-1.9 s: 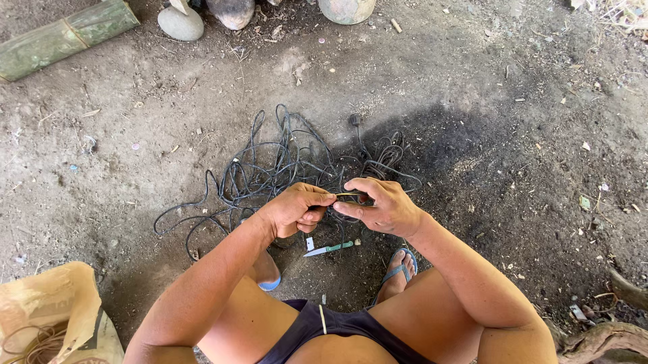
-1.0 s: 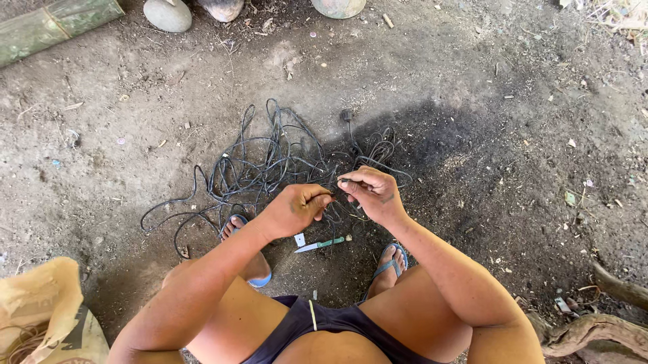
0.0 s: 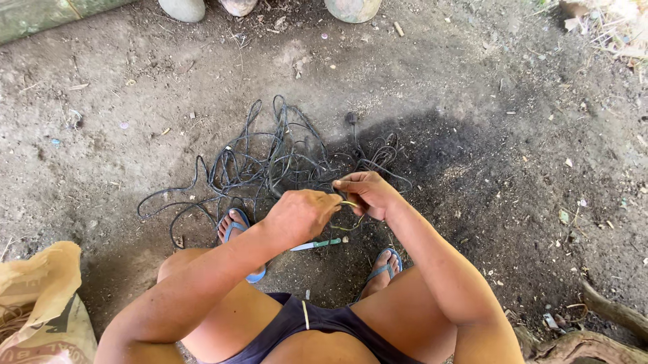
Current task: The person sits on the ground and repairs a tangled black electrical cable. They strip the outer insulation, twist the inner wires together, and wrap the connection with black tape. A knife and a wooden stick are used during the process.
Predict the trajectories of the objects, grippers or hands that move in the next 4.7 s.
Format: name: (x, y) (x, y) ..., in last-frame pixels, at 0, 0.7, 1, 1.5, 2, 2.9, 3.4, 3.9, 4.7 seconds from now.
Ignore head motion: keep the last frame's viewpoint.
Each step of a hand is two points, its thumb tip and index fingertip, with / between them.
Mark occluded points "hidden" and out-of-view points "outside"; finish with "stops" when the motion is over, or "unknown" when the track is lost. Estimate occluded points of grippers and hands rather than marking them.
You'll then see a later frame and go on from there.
tangled black cable with yellow-green inner wire: (342, 203) (333, 197) (336, 198) (335, 205) (334, 201) (329, 193) (330, 198) (337, 198) (335, 181)
strip of black tape: (339, 190) (345, 206) (349, 196) (343, 190) (340, 189) (341, 189) (342, 188) (340, 178) hidden
left hand: (337, 211)/(339, 199) (330, 196)/(323, 207) (332, 196)/(334, 204) (329, 213)/(326, 215) (327, 208)/(328, 197) (323, 195)/(330, 203) (322, 199)/(326, 207) (329, 205)/(335, 189) (320, 189)/(319, 184)
right hand: (338, 182)/(340, 189) (339, 212)/(327, 210) (348, 199)/(344, 185) (342, 189)/(338, 182) (341, 187)/(340, 190) (341, 204)/(334, 200) (351, 185)/(344, 178) (348, 175)/(340, 175) (362, 187)/(363, 182)

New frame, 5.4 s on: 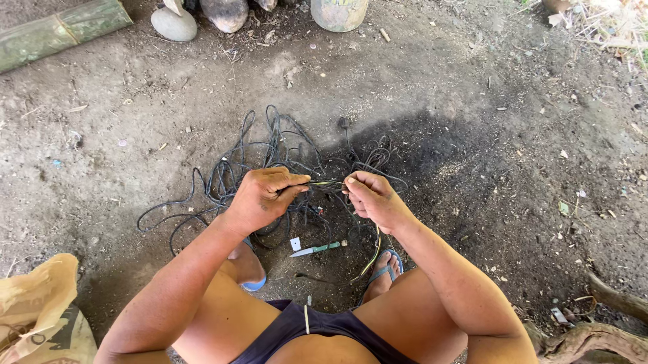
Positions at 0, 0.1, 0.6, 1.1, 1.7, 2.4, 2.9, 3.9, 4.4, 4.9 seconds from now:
tangled black cable with yellow-green inner wire: (320, 183) (319, 183) (323, 182) (325, 187) (327, 183) (315, 189) (310, 184) (318, 190) (305, 174) (318, 189)
strip of black tape: hidden hidden hidden (337, 193) (341, 193) (349, 173) (319, 193) (329, 173) (354, 178) (354, 198)
left hand: (303, 190)/(307, 179) (304, 191)/(308, 178) (305, 190)/(309, 178) (321, 185)/(313, 197) (322, 181)/(328, 200) (310, 192)/(309, 187) (303, 183)/(299, 192) (317, 209)/(312, 194) (302, 178)/(303, 180) (322, 190)/(317, 203)
right hand: (348, 181)/(347, 192) (350, 181)/(348, 192) (350, 179)/(351, 183) (335, 199)/(318, 198) (340, 171)/(329, 168) (355, 146)/(353, 143) (310, 198)/(300, 192) (337, 165)/(332, 167) (343, 176)/(339, 162) (318, 207)/(318, 191)

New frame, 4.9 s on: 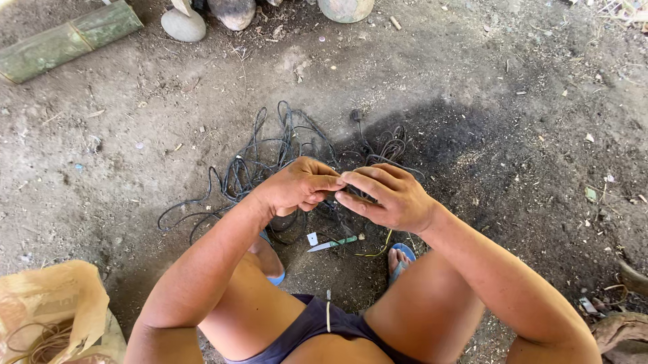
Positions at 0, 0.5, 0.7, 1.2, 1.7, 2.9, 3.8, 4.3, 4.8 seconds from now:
tangled black cable with yellow-green inner wire: (340, 180) (348, 187) (335, 175) (331, 166) (337, 178) (329, 191) (348, 203) (356, 217) (329, 182)
strip of black tape: (378, 188) (380, 211) (389, 210) (363, 204) (342, 198) (337, 203) (368, 188) (371, 182) (353, 192)
left hand: (344, 181)/(339, 195) (340, 196)/(348, 190) (329, 181)/(336, 179) (325, 173)/(331, 173) (329, 186)/(337, 181) (326, 200)/(327, 198) (344, 211)/(341, 208) (349, 220)/(349, 214) (328, 188)/(325, 197)
right hand: (342, 198)/(343, 182) (370, 190)/(363, 186) (370, 191)/(358, 186) (365, 187)/(351, 175) (346, 204)/(345, 197) (333, 212)/(323, 209) (365, 178)/(361, 172) (388, 165)/(383, 164) (345, 201)/(336, 192)

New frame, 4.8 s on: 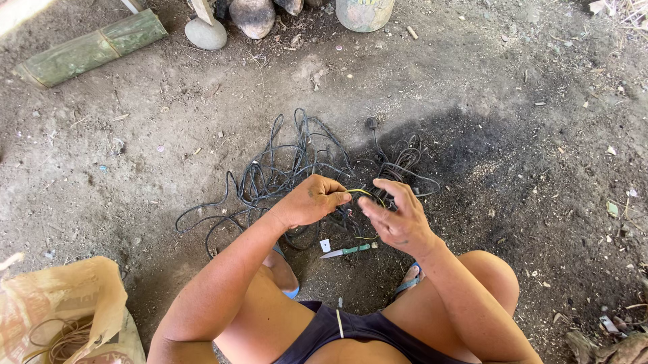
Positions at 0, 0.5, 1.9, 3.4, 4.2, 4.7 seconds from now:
tangled black cable with yellow-green inner wire: (350, 191) (355, 198) (375, 227) (361, 204) (378, 212) (345, 183)
strip of black tape: (374, 202) (350, 217) (384, 204) (375, 210) (394, 190) hidden
left hand: (349, 197)/(346, 206) (354, 201)/(350, 209) (364, 233)/(368, 223) (356, 204)/(359, 211) (364, 226)/(375, 210) (341, 190)/(336, 187)
right hand: (366, 211)/(360, 203) (352, 220)/(349, 219) (380, 190)/(374, 194) (378, 205)/(373, 198) (420, 165)/(409, 170) (384, 195)/(379, 192)

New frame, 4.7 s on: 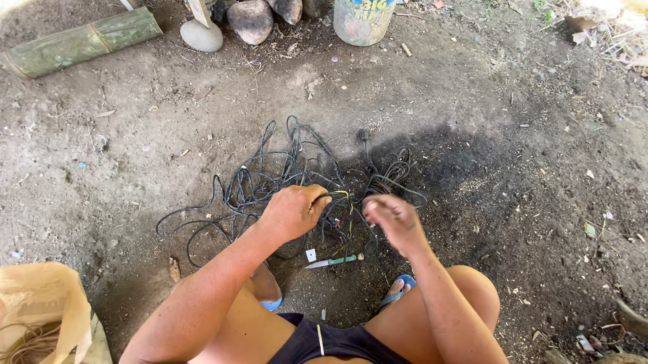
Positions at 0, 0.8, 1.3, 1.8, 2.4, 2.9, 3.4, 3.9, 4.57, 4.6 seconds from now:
tangled black cable with yellow-green inner wire: (332, 194) (336, 199) (344, 199) (345, 206) (351, 215) (378, 238) (341, 199) (328, 172) (307, 153) (308, 154)
strip of black tape: hidden hidden hidden (339, 222) (363, 213) (393, 202) (330, 219) (335, 198) (328, 190) (325, 194)
left hand: (328, 200)/(323, 197) (332, 206)/(330, 204) (337, 206)/(336, 215) (343, 207)/(338, 218) (355, 203)/(354, 207) (367, 244)/(376, 231) (339, 207)/(333, 206) (323, 173)/(323, 186) (305, 156)/(305, 168) (305, 156)/(307, 167)
right hand: (371, 207)/(366, 204) outside (358, 217)/(351, 206) (336, 235)/(335, 233) (376, 195)/(368, 188) (403, 171)/(394, 175) (349, 218)/(343, 214) (337, 215)/(335, 194) (345, 219)/(337, 215) (342, 225)/(334, 221)

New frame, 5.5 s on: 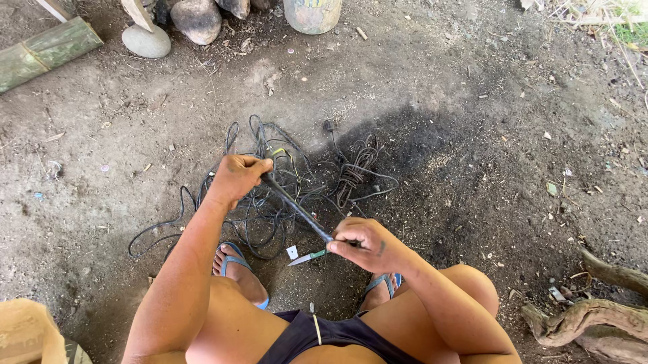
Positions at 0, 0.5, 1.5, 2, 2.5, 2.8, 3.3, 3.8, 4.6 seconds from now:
tangled black cable with yellow-green inner wire: (272, 160) (330, 213) (342, 221) (302, 199) (298, 183) (278, 174) (268, 180) (300, 190) (291, 189)
strip of black tape: (298, 208) (374, 194) (356, 184) (330, 192) (299, 203) (292, 198) (306, 212) (298, 205) (314, 194)
left hand: (268, 165)/(268, 171) (322, 220)/(324, 213) (327, 232)/(336, 217) (301, 203)/(296, 204) (291, 187)/(293, 197) (273, 173)/(275, 186) (266, 186)/(272, 187) (295, 193)/(300, 204) (283, 197)/(286, 191)
right hand: (331, 248)/(335, 250) (437, 172)/(424, 181) (393, 136)/(380, 140) (397, 134)/(388, 143) (308, 212)/(302, 213) (310, 212)/(310, 217) (378, 178)/(378, 193) (305, 213)/(294, 207) (337, 189)/(337, 198)

